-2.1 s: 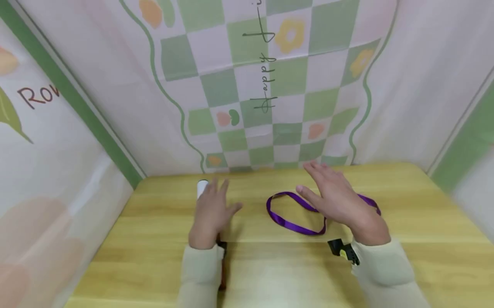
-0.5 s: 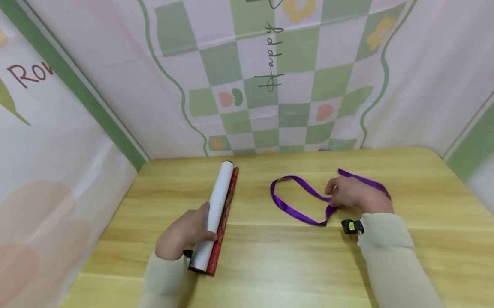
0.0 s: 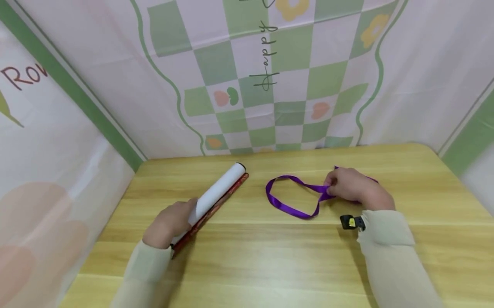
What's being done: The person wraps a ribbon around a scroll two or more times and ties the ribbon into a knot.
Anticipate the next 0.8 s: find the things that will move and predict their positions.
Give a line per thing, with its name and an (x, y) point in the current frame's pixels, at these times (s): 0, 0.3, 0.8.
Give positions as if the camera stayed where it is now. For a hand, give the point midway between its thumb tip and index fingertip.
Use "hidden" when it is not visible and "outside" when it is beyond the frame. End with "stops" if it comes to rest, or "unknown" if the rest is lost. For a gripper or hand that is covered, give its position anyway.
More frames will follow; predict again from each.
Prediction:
white scroll with red edge: (208, 204) (216, 194) (238, 187)
purple satin ribbon: (309, 216) (307, 211) (324, 180)
left hand: (205, 212) (211, 200) (236, 190)
right hand: (335, 190) (337, 185) (340, 165)

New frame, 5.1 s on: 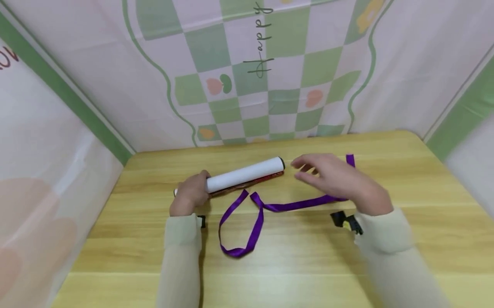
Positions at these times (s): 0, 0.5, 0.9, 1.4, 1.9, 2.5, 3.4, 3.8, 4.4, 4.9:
white scroll with red edge: (230, 181) (269, 185) (303, 202) (294, 214) stops
purple satin ribbon: (278, 207) (278, 207) (281, 209) (307, 202) (273, 209) (268, 207) (268, 209) (269, 209) (270, 206) (272, 204)
left hand: (220, 186) (249, 177) (285, 179) (299, 187) (283, 190) (240, 199) (224, 200) (234, 200) (242, 201) (252, 201)
right hand: (302, 171) (351, 149) (342, 183) (343, 191) (318, 201) (318, 202) (343, 183) (330, 201) (333, 179) (350, 168)

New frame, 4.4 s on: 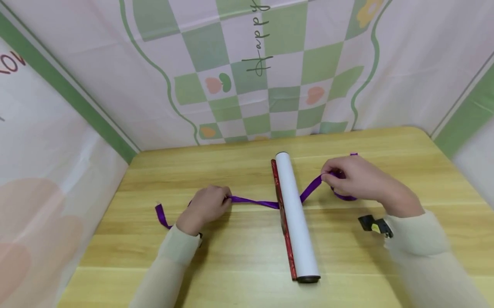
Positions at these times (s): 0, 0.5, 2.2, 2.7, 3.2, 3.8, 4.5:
purple satin ribbon: (270, 204) (272, 203) (274, 205) (276, 203) (310, 198) (339, 193) (362, 176)
left hand: (242, 199) (252, 200) (242, 206) (259, 191) (321, 163) (360, 157) (363, 183)
right hand: (332, 178) (351, 168) unknown

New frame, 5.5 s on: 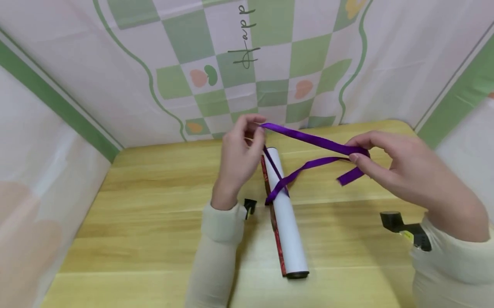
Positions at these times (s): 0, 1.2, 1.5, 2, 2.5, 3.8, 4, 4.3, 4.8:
purple satin ribbon: (288, 180) (279, 187) (278, 188) (280, 188) (284, 193) (281, 195) (280, 196) (280, 196) (281, 184)
left hand: (275, 126) (210, 161) (226, 160) (277, 179) (291, 183) (282, 200) (279, 199) (278, 201) (274, 191)
right hand: (360, 156) (314, 180) (308, 191) (311, 177) (314, 171) (331, 190) (333, 194) (327, 187) unknown

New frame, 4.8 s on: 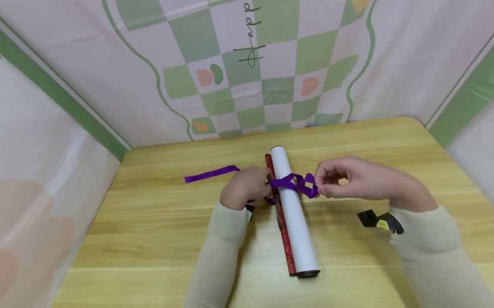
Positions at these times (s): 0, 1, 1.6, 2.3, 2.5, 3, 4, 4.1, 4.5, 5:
left hand: (279, 190) (280, 186) (277, 183) (278, 183) (278, 183) (278, 182) (282, 182) (284, 185) (284, 185) (286, 179)

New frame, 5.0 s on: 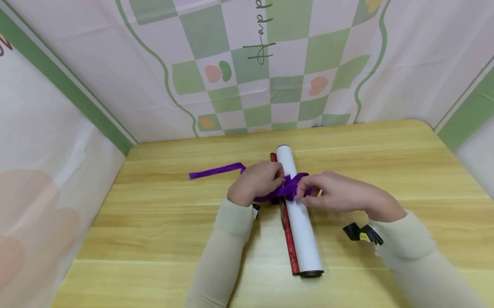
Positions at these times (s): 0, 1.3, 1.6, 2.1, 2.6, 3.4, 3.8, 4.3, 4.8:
purple satin ribbon: (289, 188) (294, 198) (295, 194) (297, 194) (296, 194) (295, 195) (292, 189) stops
left hand: (292, 179) (310, 168) (301, 176) (295, 183) (287, 190) (287, 202) (269, 191) (263, 186) (287, 202)
right hand: (313, 200) (348, 141) (380, 121) (360, 159) (328, 185) (329, 186) (339, 184) (351, 183) (320, 183)

